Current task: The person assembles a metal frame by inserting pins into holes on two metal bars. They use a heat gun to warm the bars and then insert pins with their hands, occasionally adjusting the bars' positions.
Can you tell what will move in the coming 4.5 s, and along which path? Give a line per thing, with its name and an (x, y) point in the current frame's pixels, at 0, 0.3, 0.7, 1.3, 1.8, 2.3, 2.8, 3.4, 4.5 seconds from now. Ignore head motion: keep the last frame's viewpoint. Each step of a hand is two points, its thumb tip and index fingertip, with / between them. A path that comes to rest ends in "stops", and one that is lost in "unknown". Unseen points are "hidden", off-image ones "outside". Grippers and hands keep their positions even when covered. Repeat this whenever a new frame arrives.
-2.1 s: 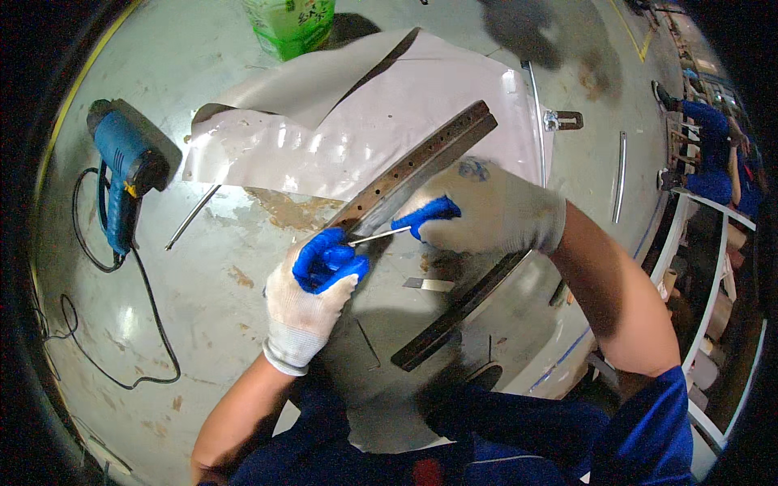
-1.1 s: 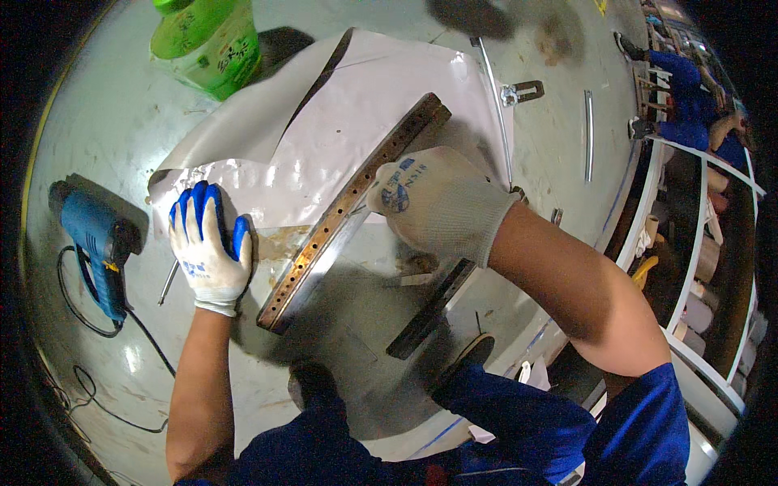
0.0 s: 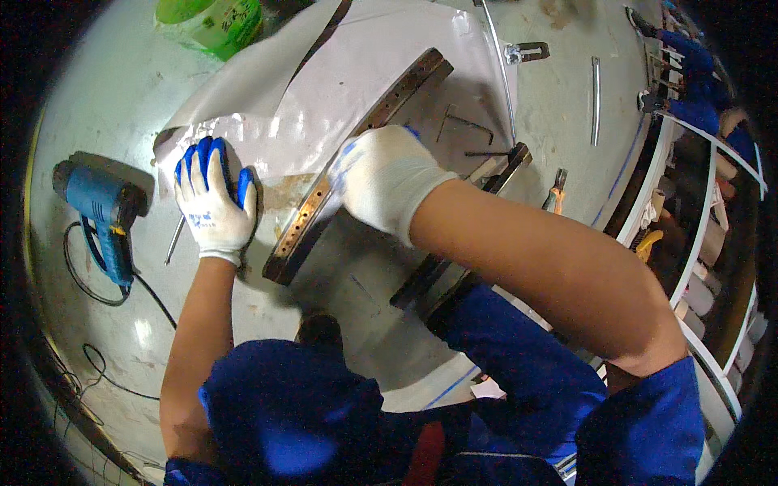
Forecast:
curved perforated metal bar: (338, 168) (338, 168) (338, 168) (338, 168) (338, 168) (338, 168) (348, 166) (309, 207) (319, 193)
left hand: (242, 175)/(214, 146) (246, 172)/(218, 141) (243, 174)/(215, 143) (242, 176)/(213, 144) (245, 175)/(215, 143) (258, 193)/(218, 156) (292, 276)/(265, 240) (288, 290)/(263, 266) (266, 288)/(243, 262)
right hand: (347, 187)/(352, 184) (393, 156)/(393, 152) (399, 160)/(401, 153) (379, 146)/(381, 141) (349, 209)/(351, 206) (405, 187)/(404, 178) (388, 169)/(389, 164) (356, 186)/(358, 182) (376, 184)/(376, 175)

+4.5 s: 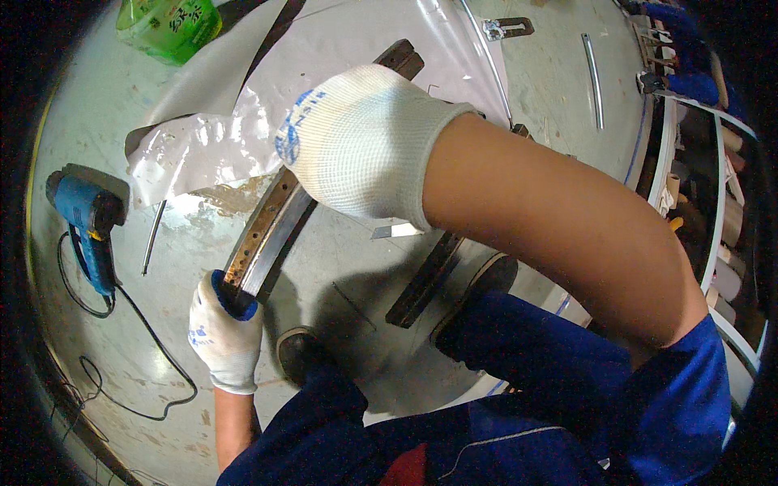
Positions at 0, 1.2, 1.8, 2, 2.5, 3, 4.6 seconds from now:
curved perforated metal bar: (289, 192) (273, 218) (308, 167) (306, 169) (311, 163) stops
screwdriver with orange and green handle: hidden hidden (328, 168) (331, 171) (369, 138) hidden (349, 171)
left hand: (242, 301)/(215, 271) (245, 299)/(215, 269) (250, 300)/(224, 272) (251, 303)/(224, 275) (253, 303)/(226, 273) stops
right hand: (335, 165)/(338, 158) (320, 178)/(318, 176) (365, 181)/(362, 169) (361, 186)/(353, 170) (400, 175)/(392, 152) (430, 130)/(428, 117) (371, 180)/(364, 168)

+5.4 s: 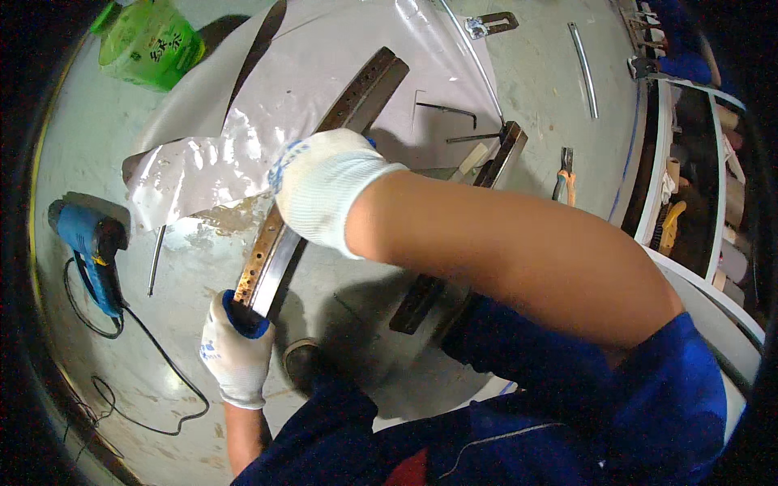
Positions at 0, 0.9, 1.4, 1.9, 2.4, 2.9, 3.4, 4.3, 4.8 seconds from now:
curved perforated metal bar: (278, 226) (296, 184) (288, 189) (268, 234) (295, 181) (295, 182) (272, 213) (294, 182) (284, 202)
right hand: (304, 198)/(308, 198) (337, 163)/(331, 155) (328, 197)/(328, 190) (302, 206)/(301, 197) (359, 191)/(340, 173) (347, 193)/(333, 179) (320, 196)/(313, 188) (348, 172)/(347, 160) (326, 207)/(327, 199)

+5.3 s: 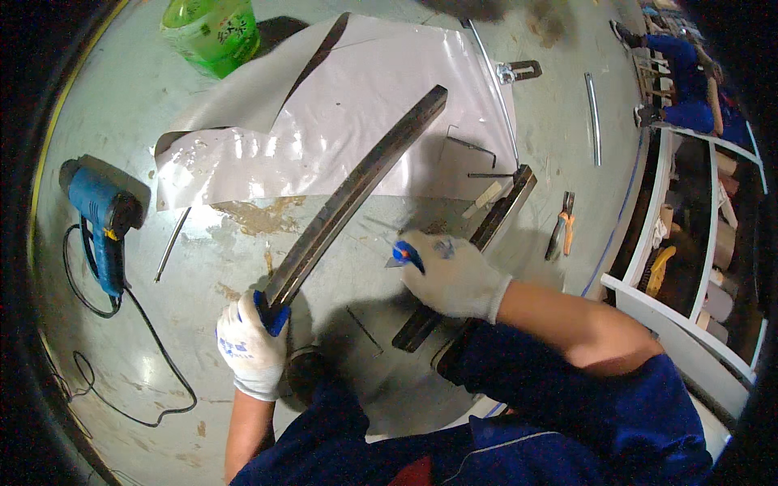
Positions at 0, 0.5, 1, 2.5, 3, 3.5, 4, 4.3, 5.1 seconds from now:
curved perforated metal bar: (348, 197) (363, 207) stops
screwdriver with orange and green handle: (401, 249) (412, 217) (392, 219) hidden (384, 221) stops
left hand: (277, 316)/(253, 293) (287, 321)/(284, 301) (289, 319)/(276, 293) (287, 314)/(276, 289) (287, 315)/(276, 289) (287, 315)/(275, 289) (288, 315)/(276, 288) (287, 316)/(275, 289) (294, 314)/(276, 284)
right hand: (408, 268)/(410, 245) (429, 241)/(424, 216) (409, 241)/(414, 225) (402, 201)/(407, 193) (402, 238)/(403, 224) (400, 251)/(396, 230) (402, 255)/(398, 231) (405, 258)/(401, 233) (412, 239)/(410, 230)

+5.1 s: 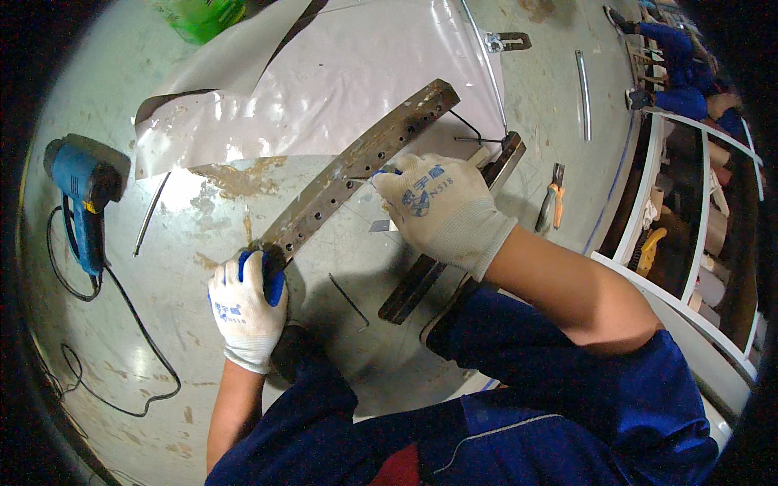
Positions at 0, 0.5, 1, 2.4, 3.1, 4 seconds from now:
curved perforated metal bar: (345, 173) (341, 177) (346, 174) (356, 166) (362, 158) (355, 166)
screwdriver with orange and green handle: (367, 180) (371, 183) (375, 186) (381, 215) (400, 197) (373, 192)
left hand: (277, 284)/(258, 251) (277, 283)/(258, 251) (274, 284)/(256, 252) (327, 216)/(334, 197) (325, 201)/(340, 181) (314, 237)/(326, 208)
right hand: (401, 199)/(398, 191) (382, 205)/(383, 201) (394, 212)/(394, 192) (396, 233)/(388, 209) (410, 217)/(406, 195) (394, 218)/(388, 194)

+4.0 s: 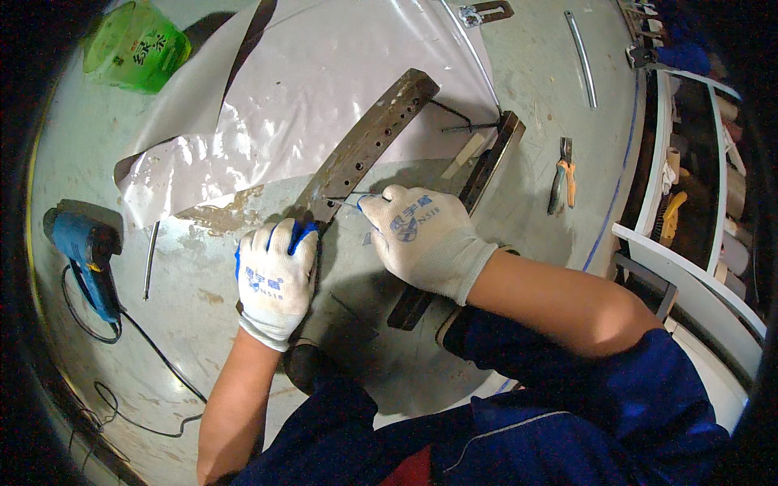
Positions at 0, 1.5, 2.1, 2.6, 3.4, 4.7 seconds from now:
curved perforated metal bar: (337, 180) (288, 179) (242, 267) (221, 156) (162, 272) (158, 283)
screwdriver with orange and green handle: (357, 205) (414, 201) (404, 174) (407, 149) (452, 199) hidden
left hand: (307, 258)/(313, 229) (239, 345)/(241, 323) outside unknown
right hand: (382, 229)/(374, 204) (432, 217)/(412, 195) (446, 200)/(405, 167) (433, 169)/(410, 146) (469, 224)/(460, 188) (361, 232)/(329, 218)

